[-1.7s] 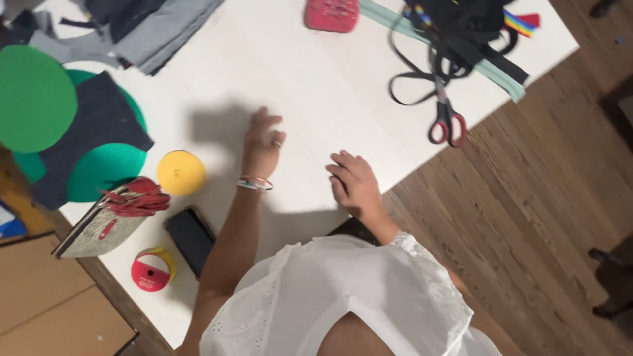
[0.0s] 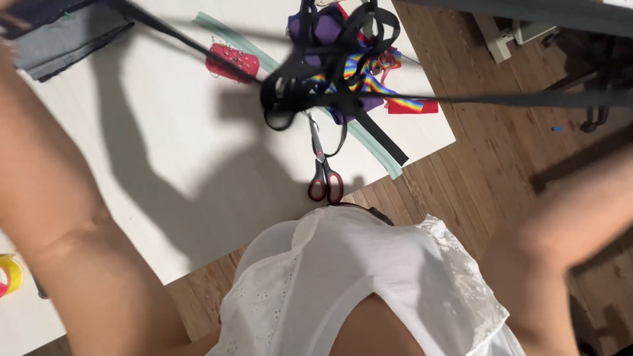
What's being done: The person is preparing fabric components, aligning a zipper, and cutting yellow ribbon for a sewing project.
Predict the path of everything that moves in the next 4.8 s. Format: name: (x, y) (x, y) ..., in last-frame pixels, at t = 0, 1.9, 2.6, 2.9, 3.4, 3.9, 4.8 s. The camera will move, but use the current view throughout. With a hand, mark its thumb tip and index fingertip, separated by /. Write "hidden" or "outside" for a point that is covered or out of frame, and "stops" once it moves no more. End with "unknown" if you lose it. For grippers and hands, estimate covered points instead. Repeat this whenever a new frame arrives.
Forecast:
long black zipper tape: hidden (314, 295) (277, 269) (270, 299) (273, 297) (262, 251) (307, 307)

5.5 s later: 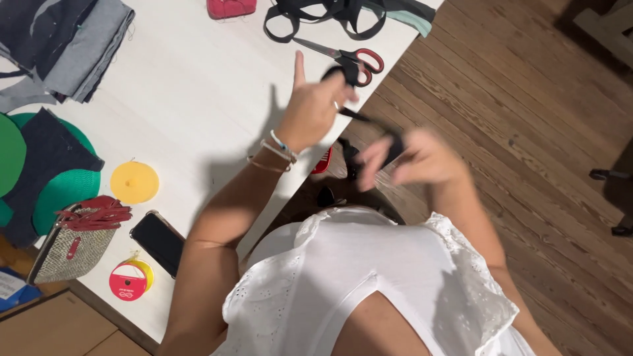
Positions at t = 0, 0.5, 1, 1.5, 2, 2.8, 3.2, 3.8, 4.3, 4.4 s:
long black zipper tape: (354, 94) (351, 100) (370, 110) (373, 128) (359, 101) (333, 97) (384, 110) (342, 106) (371, 128) (368, 125)
left hand: (355, 89)/(356, 86) (348, 81)/(364, 89) (375, 108)/(374, 142) (383, 138)/(372, 149) (351, 87)/(370, 94) (305, 98)/(293, 100) (317, 100)/(311, 117) (336, 90)/(355, 83) (375, 115)/(384, 142) (368, 103)/(383, 129)
right hand: (391, 177)/(361, 149) (348, 157)/(337, 151) (361, 132)/(366, 104) (392, 112)/(398, 78) (375, 163)/(369, 166) (600, 153)/(595, 127) unknown

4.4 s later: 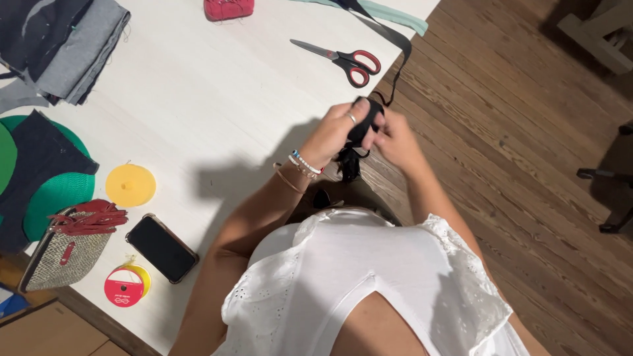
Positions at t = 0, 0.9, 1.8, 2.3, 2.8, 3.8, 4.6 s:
long black zipper tape: (365, 119) (350, 116) (381, 140) (360, 101) (377, 125) (378, 122) (336, 72)
left hand: (365, 96)/(380, 121) (361, 112)/(370, 106) (390, 152)/(370, 174) (348, 82)/(376, 78) (386, 133)/(379, 144) (388, 125)/(381, 147) (319, 55)/(350, 46)
right hand: (361, 134)/(361, 117) (374, 182)/(365, 181) (410, 107)/(412, 91) (362, 165)/(367, 170) (424, 140)/(410, 136) (403, 108)/(404, 63) (375, 183)/(364, 174)

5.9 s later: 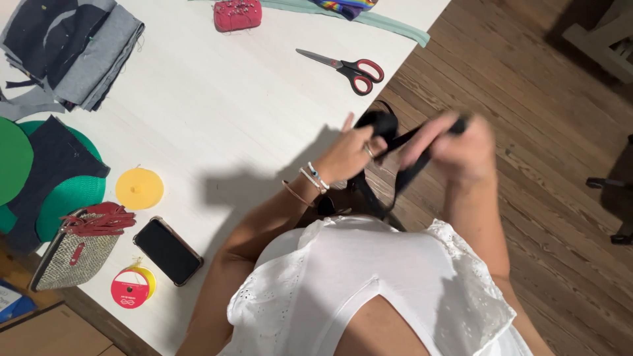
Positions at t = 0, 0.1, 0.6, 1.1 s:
long black zipper tape: (381, 129) (396, 143) (360, 104) (356, 106)
left hand: (392, 140)/(379, 152) (397, 154)/(391, 167) (361, 94)/(384, 96) (358, 100)/(378, 115)
right hand: (431, 148)/(411, 145) (454, 95)/(448, 80) (361, 171)/(352, 176) (376, 152)/(357, 150)

